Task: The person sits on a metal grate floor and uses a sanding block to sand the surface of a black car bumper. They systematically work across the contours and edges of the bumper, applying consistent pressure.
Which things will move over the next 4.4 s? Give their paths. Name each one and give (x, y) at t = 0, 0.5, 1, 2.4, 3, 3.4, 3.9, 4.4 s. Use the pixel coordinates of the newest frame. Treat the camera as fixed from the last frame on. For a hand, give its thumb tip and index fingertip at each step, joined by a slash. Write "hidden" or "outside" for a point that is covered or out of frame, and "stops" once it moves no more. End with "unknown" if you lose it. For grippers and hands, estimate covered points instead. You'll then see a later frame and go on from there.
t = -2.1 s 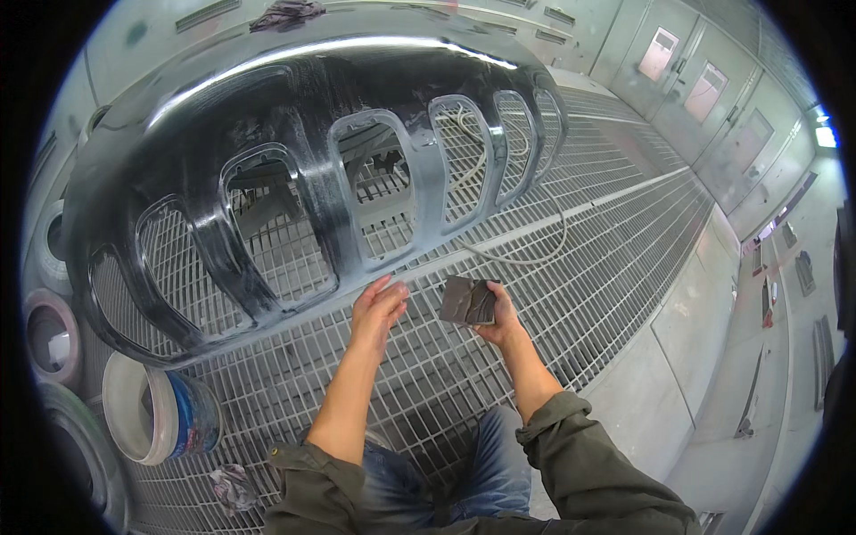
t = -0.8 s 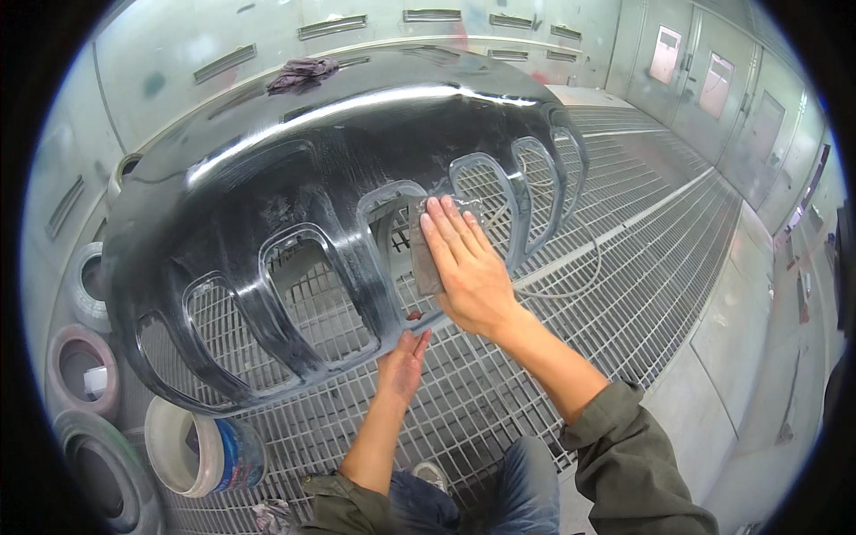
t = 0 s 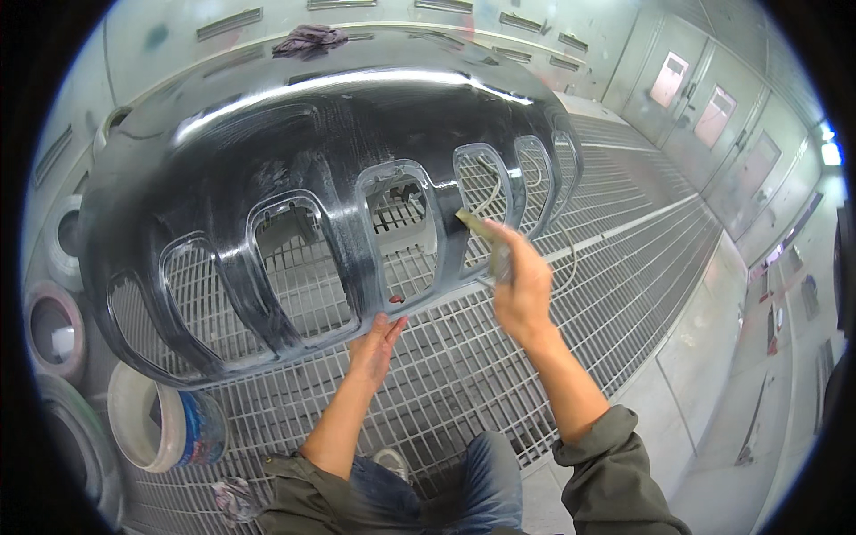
gray-green sanding pad: (490, 245) (439, 153) (433, 163) (384, 153) (445, 158) (457, 205) (456, 297) (448, 277)
right hand: (499, 265)/(494, 221) (420, 159)/(435, 144) (412, 175)/(425, 150) (373, 178)/(367, 148) (419, 168)/(426, 152) (433, 198)/(455, 196) (442, 286)/(454, 284) (438, 261)/(455, 260)

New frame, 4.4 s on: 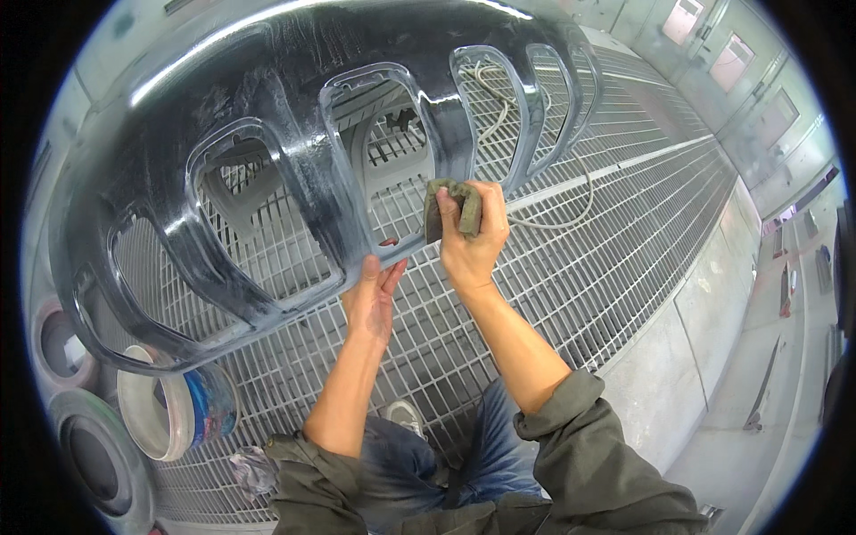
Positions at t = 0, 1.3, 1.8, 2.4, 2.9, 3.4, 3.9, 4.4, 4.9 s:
gray-green sanding pad: (452, 210) (461, 210) (460, 237) (454, 238) (457, 237) (395, 275) (403, 270) (394, 250) (399, 270)
left hand: (366, 257)/(372, 242) (378, 253)/(375, 239) (371, 253)/(372, 239) (332, 266)/(359, 238) (297, 266)/(335, 238) (305, 264)/(354, 245) (296, 266)/(346, 249) (313, 263)/(351, 245) (316, 258)/(354, 245)
right hand: (439, 191)/(460, 188) (445, 194)/(464, 198) (443, 214)/(463, 220) (443, 217)/(446, 222) (450, 213)/(448, 219) (394, 248)/(393, 250) (397, 244)/(396, 251) (377, 229)/(395, 225) (386, 251)/(400, 249)

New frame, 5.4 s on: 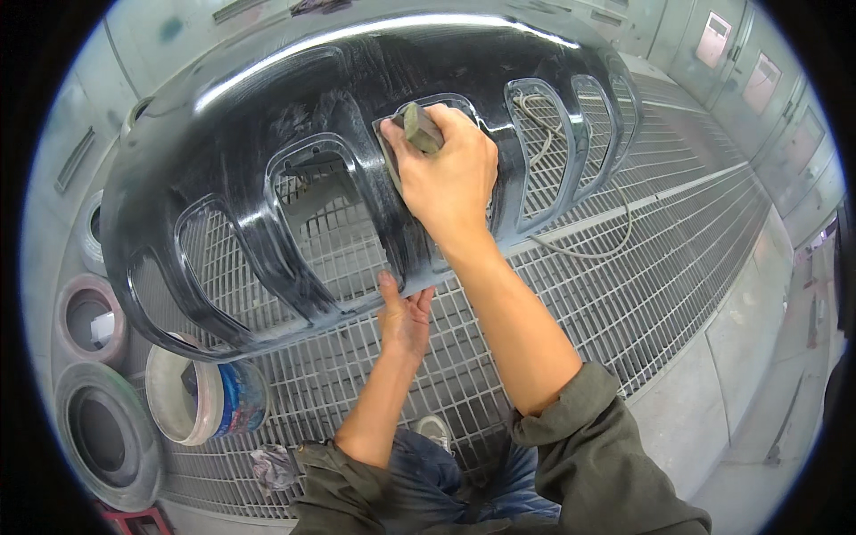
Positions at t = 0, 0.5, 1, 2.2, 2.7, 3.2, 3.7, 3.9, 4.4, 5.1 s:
gray-green sanding pad: (413, 138) (429, 157) (452, 287) (445, 289) (450, 275) (430, 299) (434, 245) (476, 196) (464, 133) (432, 119)
left hand: (376, 269)/(402, 260) (383, 266)/(407, 263) (378, 268)/(406, 261) (380, 271)/(411, 264) (347, 294)/(409, 256) (360, 285)/(418, 275) (371, 277)/(404, 269) (368, 278)/(403, 267) (369, 278)/(403, 271) (376, 271)/(412, 264)
right hand: (389, 126)/(414, 132) (411, 141)/(433, 144) (440, 276)/(454, 270) (429, 268)/(450, 275) (430, 262)/(454, 266) (406, 284)/(426, 289) (408, 235)/(430, 230) (443, 186)/(469, 172) (467, 99)/(470, 108) (415, 106)/(435, 107)

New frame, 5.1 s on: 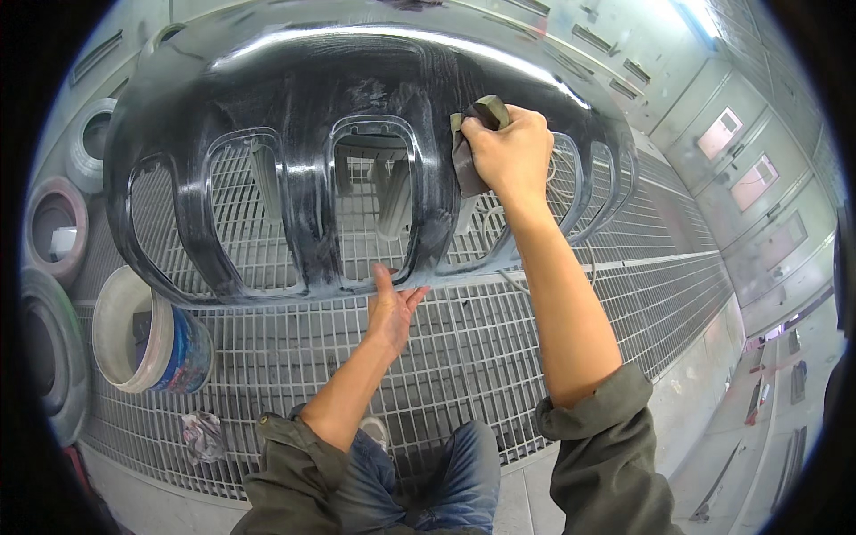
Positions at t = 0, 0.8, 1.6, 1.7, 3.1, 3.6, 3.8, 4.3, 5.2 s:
gray-green sanding pad: (476, 138) (448, 290) (524, 130) (520, 125) (502, 262) (517, 240) (496, 272) (427, 296) (429, 290)
left hand: (373, 259)/(400, 263) (364, 257)/(396, 257) (363, 259)/(389, 262) (364, 259)/(389, 262) (355, 259)/(386, 263) (351, 259)/(381, 255) (352, 256)/(386, 251) (344, 256)/(383, 258) (338, 258)/(387, 267)
right hand: (467, 122)/(481, 128) (438, 283)/(449, 276) (499, 130)/(515, 119) (496, 127)/(512, 114) (496, 239)/(506, 246) (507, 221)/(518, 232) (488, 252)/(500, 261) (446, 268)/(441, 272) (432, 264)/(423, 275)

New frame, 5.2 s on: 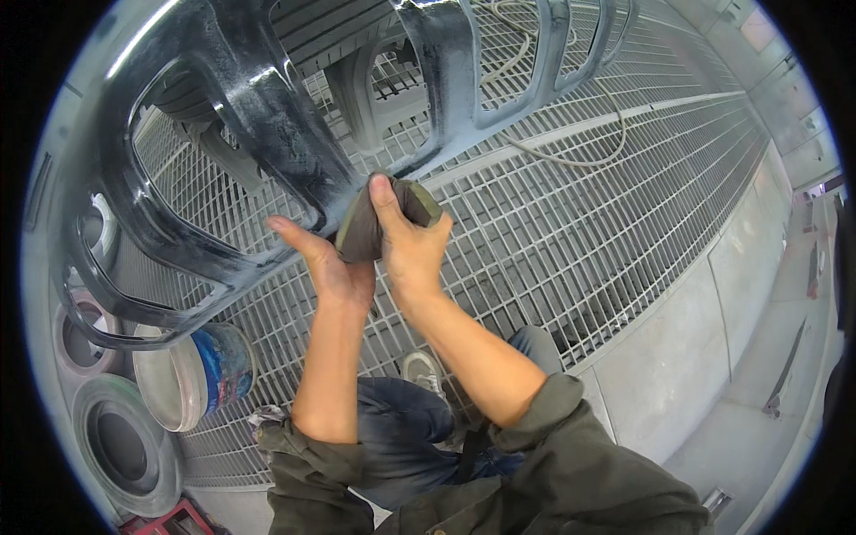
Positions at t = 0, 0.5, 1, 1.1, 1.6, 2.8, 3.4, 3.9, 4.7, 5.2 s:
gray-green sanding pad: (383, 215) (450, 178) (389, 213) (421, 198) (411, 241) (389, 248) (392, 211) (443, 262) (338, 247) (305, 255)
left hand: (263, 228)/(346, 198) (261, 220)/(326, 174) (262, 220)/(329, 181) (252, 227)/(318, 181) (246, 248)/(316, 195) (263, 235)/(330, 210) (287, 224)/(333, 202) (285, 231)/(329, 198) (258, 253)/(292, 226) (224, 275)/(286, 221)
right hand: (370, 181)/(370, 198) (448, 149)/(445, 153) (383, 186)/(387, 187) (426, 164)/(425, 172) (397, 224)/(402, 214) (371, 220)/(378, 210) (381, 189)/(387, 182) (436, 239)/(439, 234) (319, 225)/(330, 219) (283, 237)/(306, 236)

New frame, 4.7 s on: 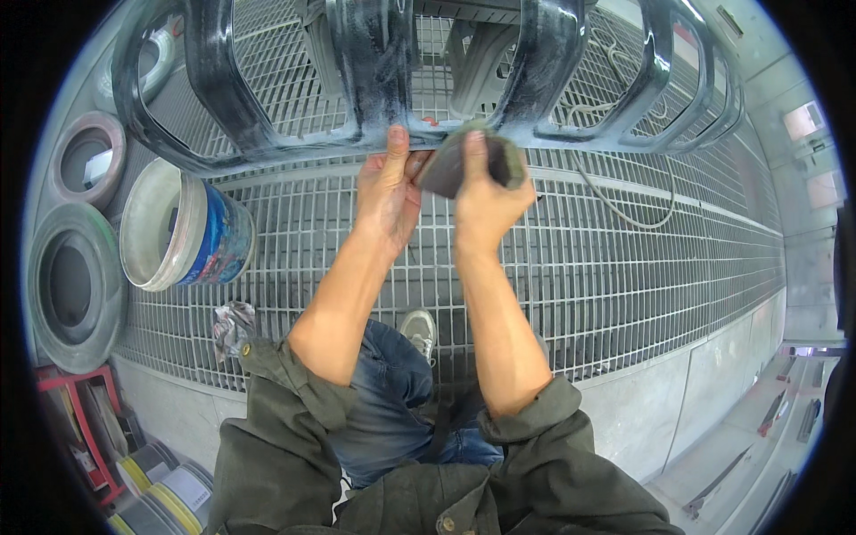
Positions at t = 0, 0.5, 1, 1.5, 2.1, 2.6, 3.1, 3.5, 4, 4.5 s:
gray-green sanding pad: (468, 163) (439, 152) (415, 166) (392, 131) (423, 134) (485, 218) (639, 194) (602, 127) (639, 58) outside
left hand: (393, 124)/(422, 124) (330, 128)/(414, 118) (334, 127)/(422, 121) (324, 128)/(412, 123) (331, 122)/(413, 121) (425, 127)/(418, 120) (430, 133)/(445, 126) (449, 126)/(483, 122) (449, 126)/(475, 122) (450, 132)/(475, 126)
right hand: (466, 135)/(473, 137) (428, 124)/(452, 136) (400, 142)/(434, 148) (384, 127)/(411, 137) (411, 126)/(435, 136) (469, 197)/(493, 209) (649, 189)/(647, 183) (584, 134)/(621, 98) (607, 71)/(655, 34) (594, 8)/outside

